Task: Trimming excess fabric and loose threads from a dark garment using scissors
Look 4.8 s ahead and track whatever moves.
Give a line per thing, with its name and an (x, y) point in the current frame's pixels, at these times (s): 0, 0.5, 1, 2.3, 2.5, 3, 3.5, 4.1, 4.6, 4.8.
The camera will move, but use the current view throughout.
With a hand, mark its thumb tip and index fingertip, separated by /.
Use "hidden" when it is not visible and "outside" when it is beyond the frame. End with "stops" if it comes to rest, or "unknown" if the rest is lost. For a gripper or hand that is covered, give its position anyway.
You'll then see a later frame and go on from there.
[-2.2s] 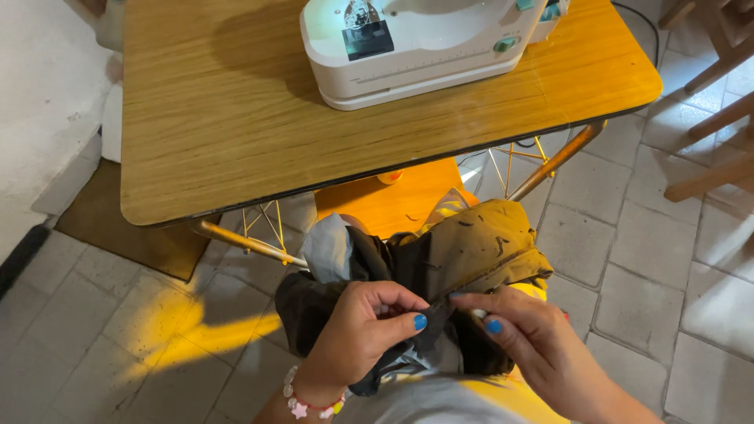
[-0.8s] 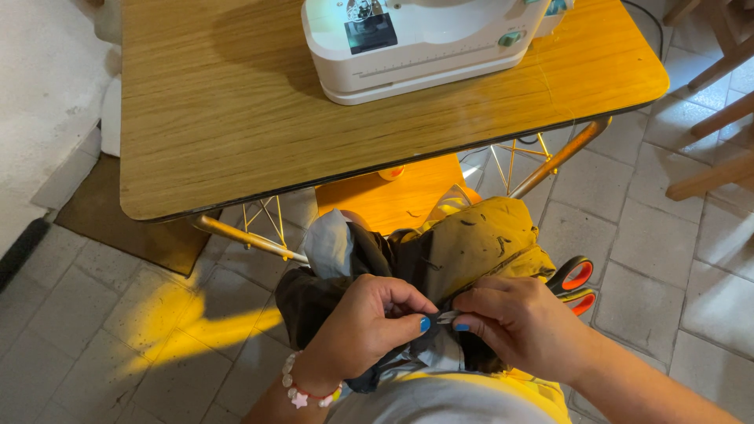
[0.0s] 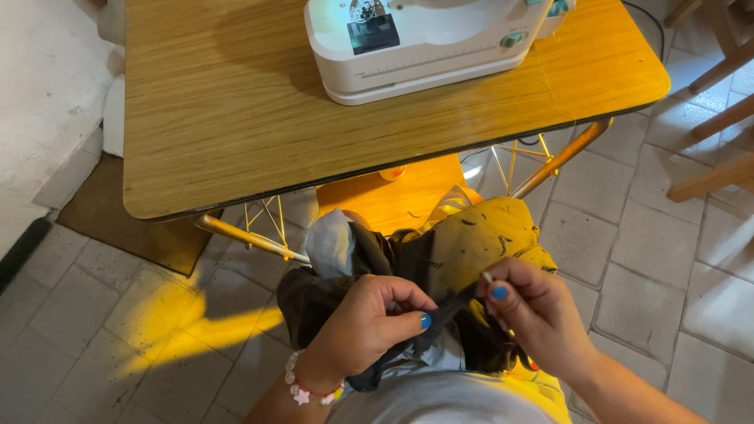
scissors with red and black handles: (510, 324) (523, 306) (518, 310) (528, 337) (525, 336) (528, 331) (527, 313) (531, 316) (532, 308) (558, 333)
right hand: (494, 286)/(484, 295) (454, 324)/(448, 313) (487, 299)/(490, 297) (461, 327)/(468, 338) (460, 328)/(468, 336) (466, 322)/(471, 329) (451, 330)/(451, 322) (463, 333)/(470, 306) (488, 302)/(486, 298) (509, 308)/(510, 249)

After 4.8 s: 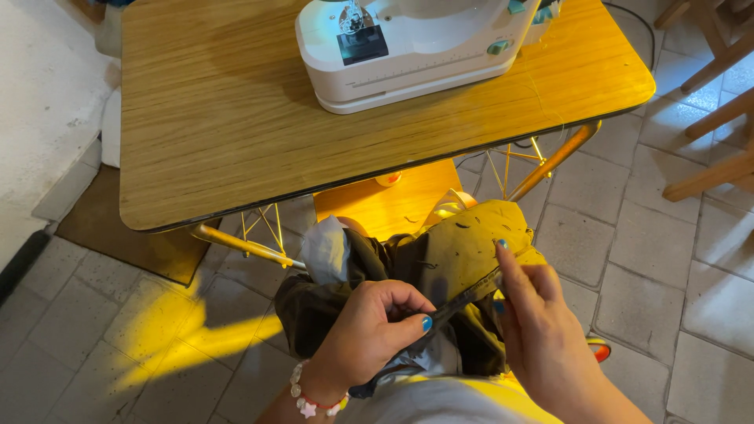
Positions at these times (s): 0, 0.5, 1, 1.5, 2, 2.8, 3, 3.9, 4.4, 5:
scissors with red and black handles: (551, 332) (524, 341) (518, 339) (515, 339) (515, 339) (515, 339) (516, 339) (507, 342) (518, 320) (521, 321)
right hand: (503, 309)/(502, 251) (468, 334)/(463, 336) (455, 332)/(458, 343) (454, 334)/(457, 345) (456, 329)/(456, 339) (453, 331)/(459, 344) (453, 332)/(459, 345) (453, 330)/(456, 329) (478, 307)/(480, 295) (447, 331)/(444, 323)

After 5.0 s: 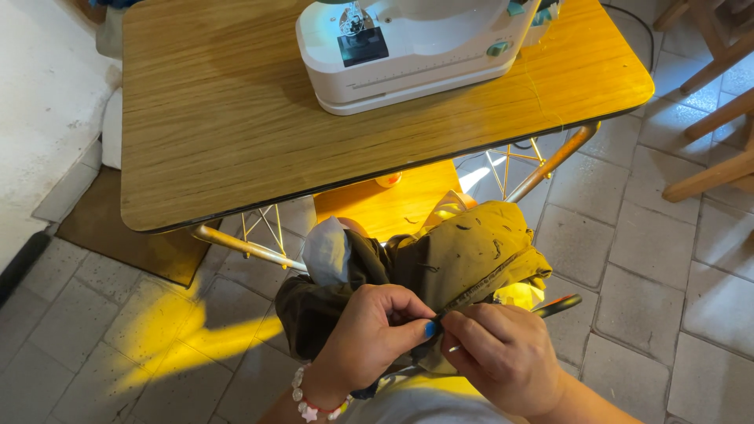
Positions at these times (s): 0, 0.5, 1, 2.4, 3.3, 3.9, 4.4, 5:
dark olive garment: (416, 290) (417, 290) (416, 290) (417, 288) (427, 279) stops
scissors with red and black handles: (521, 320) (555, 311) (519, 319) (511, 329) (546, 325) (553, 336) (557, 336) (567, 333)
left hand: (434, 325)/(437, 326) (428, 323)/(435, 323) (438, 326)/(443, 328) (434, 318)/(442, 318) (448, 297)/(452, 297) (446, 304)/(458, 300) (444, 304)/(456, 302) (445, 307)/(455, 306)
right hand: (447, 331)/(444, 323) (502, 295)/(497, 296) (449, 330)/(448, 325) (477, 327)/(462, 321) (503, 313)/(475, 269) (480, 321)/(473, 315) (481, 317)/(469, 308) (481, 322)/(467, 304)

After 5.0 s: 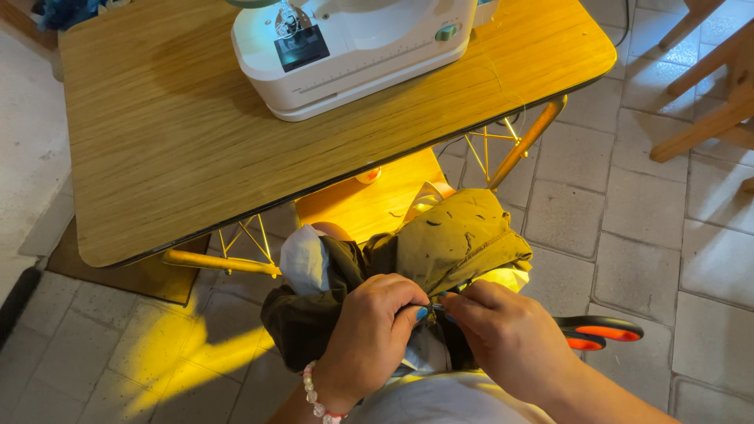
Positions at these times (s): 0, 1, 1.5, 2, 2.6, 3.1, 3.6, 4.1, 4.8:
scissors with red and black handles: (543, 323) (491, 334) (497, 323) (500, 326) (537, 316) (534, 324) (541, 327) (543, 327) (500, 335)
left hand: (416, 311)/(426, 308) (406, 311)/(415, 310) (396, 305)/(400, 307) (419, 315)/(416, 314) (425, 305)/(431, 301) (425, 308)/(429, 305) (426, 308)/(428, 307) (427, 306)/(427, 307) (417, 312)/(424, 308)
right hand: (457, 319)/(442, 303) (431, 323)/(422, 292) (451, 310)/(461, 321) (451, 308)/(455, 317) (495, 307)/(461, 289) (461, 313)/(455, 311) (461, 311)/(451, 302) (471, 319)/(451, 299) (438, 322)/(440, 299)

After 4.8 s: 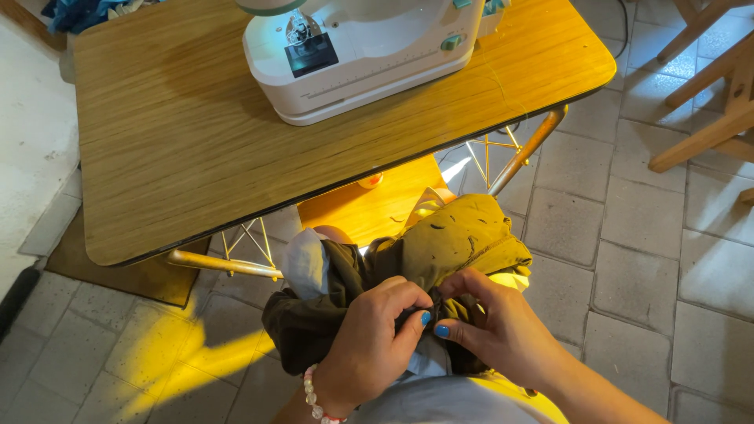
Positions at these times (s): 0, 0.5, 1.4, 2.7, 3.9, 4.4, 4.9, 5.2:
dark olive garment: (403, 285) (403, 286) (404, 286) (403, 285) (403, 286) (361, 330) (329, 336) (377, 296)
scissors with red and black handles: (502, 339) (495, 332) (518, 317) (551, 331) (502, 326) (460, 341) (417, 357) (519, 328)
left hand: (421, 316)/(427, 311) (425, 316)/(427, 315) (436, 309)/(442, 304) stops
right hand: (440, 326)/(443, 303) (439, 328)/(460, 329) (461, 301)/(471, 281) (473, 325)/(457, 303) (460, 301)/(457, 306) (378, 349)/(364, 340) (366, 368)/(364, 371) (446, 318)/(442, 316)

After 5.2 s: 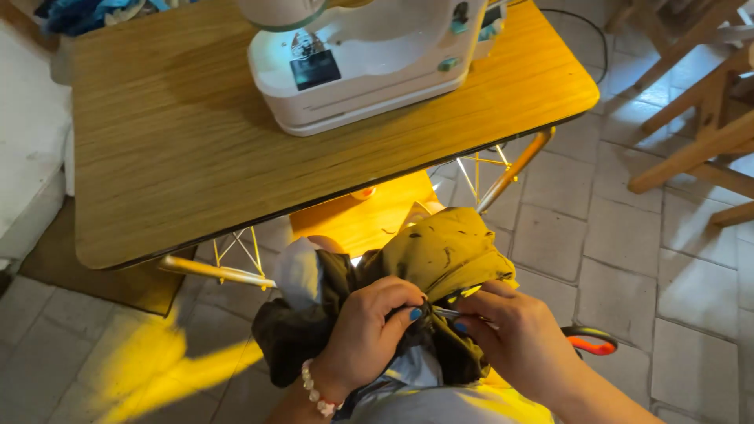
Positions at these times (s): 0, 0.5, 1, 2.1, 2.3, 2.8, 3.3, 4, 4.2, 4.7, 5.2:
dark olive garment: (392, 294) (403, 286) (402, 285) (403, 286) (404, 287) (407, 285) (404, 284) (406, 284) (406, 283) (406, 286) (406, 290)
scissors with red and black handles: (533, 331) (549, 327) (554, 329) (510, 330) (503, 332) (557, 336) (553, 345) (560, 343) (528, 348) (507, 335) (498, 326)
left hand: (412, 309)/(420, 306) (429, 303)/(437, 301) (426, 304)/(434, 302) (427, 303)/(436, 300) (436, 304)/(442, 301) (440, 303)/(444, 302) (439, 309)/(446, 307) (439, 312)/(445, 311) (438, 310)/(446, 307) (439, 306)/(442, 305) (445, 301)/(442, 304)
right hand: (459, 319)/(455, 317) (462, 312)/(462, 311) (470, 328)/(455, 300) (457, 305)/(472, 310) (459, 295)/(462, 299) (489, 320)/(471, 307) (474, 325)/(476, 324) (488, 310)/(480, 298) (473, 315)/(477, 306) (472, 305)/(469, 307) (462, 289)/(461, 281)

